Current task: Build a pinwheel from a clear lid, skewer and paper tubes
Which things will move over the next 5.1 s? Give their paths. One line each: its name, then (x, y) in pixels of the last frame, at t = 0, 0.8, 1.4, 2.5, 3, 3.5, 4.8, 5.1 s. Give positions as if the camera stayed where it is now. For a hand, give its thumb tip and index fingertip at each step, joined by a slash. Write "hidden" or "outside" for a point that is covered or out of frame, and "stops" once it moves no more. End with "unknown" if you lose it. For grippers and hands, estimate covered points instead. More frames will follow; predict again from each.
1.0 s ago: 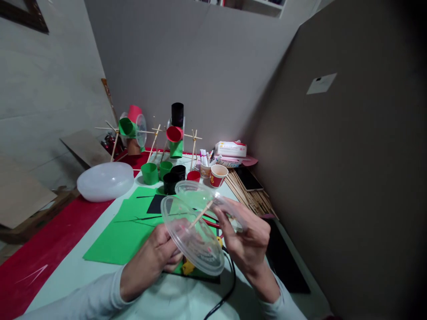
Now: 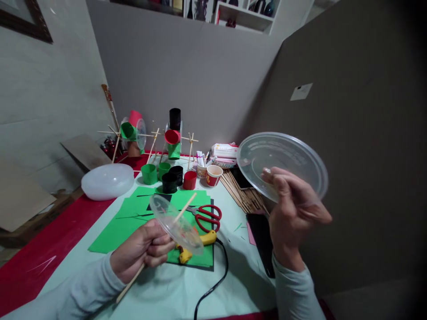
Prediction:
clear plastic lid with pink marks: (175, 225) (146, 195) (157, 209) (169, 196) (162, 205) (153, 217) (135, 204) (135, 204)
clear plastic lid: (282, 167) (219, 198) hidden hidden (208, 204) stops
wooden skewer: (175, 221) (152, 187) (167, 190) (162, 195) (167, 199) (175, 201) (153, 185) (152, 186)
left hand: (177, 228)/(159, 235) (152, 194)/(157, 200) (158, 200)/(164, 214) (132, 179)/(150, 192) (152, 207)/(157, 215) (158, 211)/(161, 219) (150, 199)/(148, 207) (149, 198)/(149, 208)
right hand: (271, 182)/(265, 175) (215, 207)/(217, 198) (164, 195)/(163, 187) (174, 185)/(176, 188) (168, 192)/(170, 192) (151, 209)/(158, 200) (201, 187)/(200, 188) (193, 182)/(192, 180)

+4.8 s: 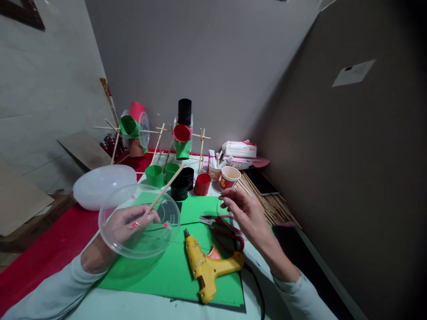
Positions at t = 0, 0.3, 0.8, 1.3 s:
clear plastic lid with pink marks: (139, 220) (139, 222) (133, 220) (122, 220)
wooden skewer: (161, 195) (161, 196) (156, 184) (139, 185)
left hand: (158, 213)/(156, 223) (158, 213)/(158, 225) (152, 212)/(159, 216) (136, 210)/(150, 210)
right hand: (223, 197)/(220, 197) (211, 190)/(209, 187) (231, 264)/(210, 253) (224, 267)/(203, 253)

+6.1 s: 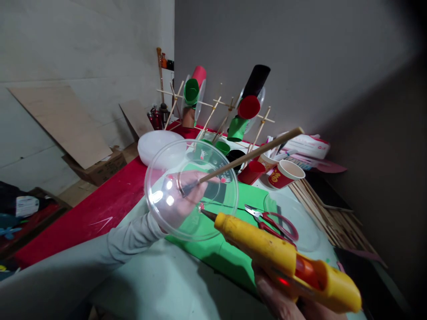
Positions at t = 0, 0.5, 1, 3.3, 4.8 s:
clear plastic lid with pink marks: (191, 189) (190, 188) (190, 186) (170, 165) (185, 184)
wooden skewer: (237, 162) (232, 159) (228, 156) (188, 130) (215, 146)
yellow hot glue gun: hidden hidden hidden (252, 244) (248, 254)
black paper tube: hidden hidden hidden (235, 167) (265, 213)

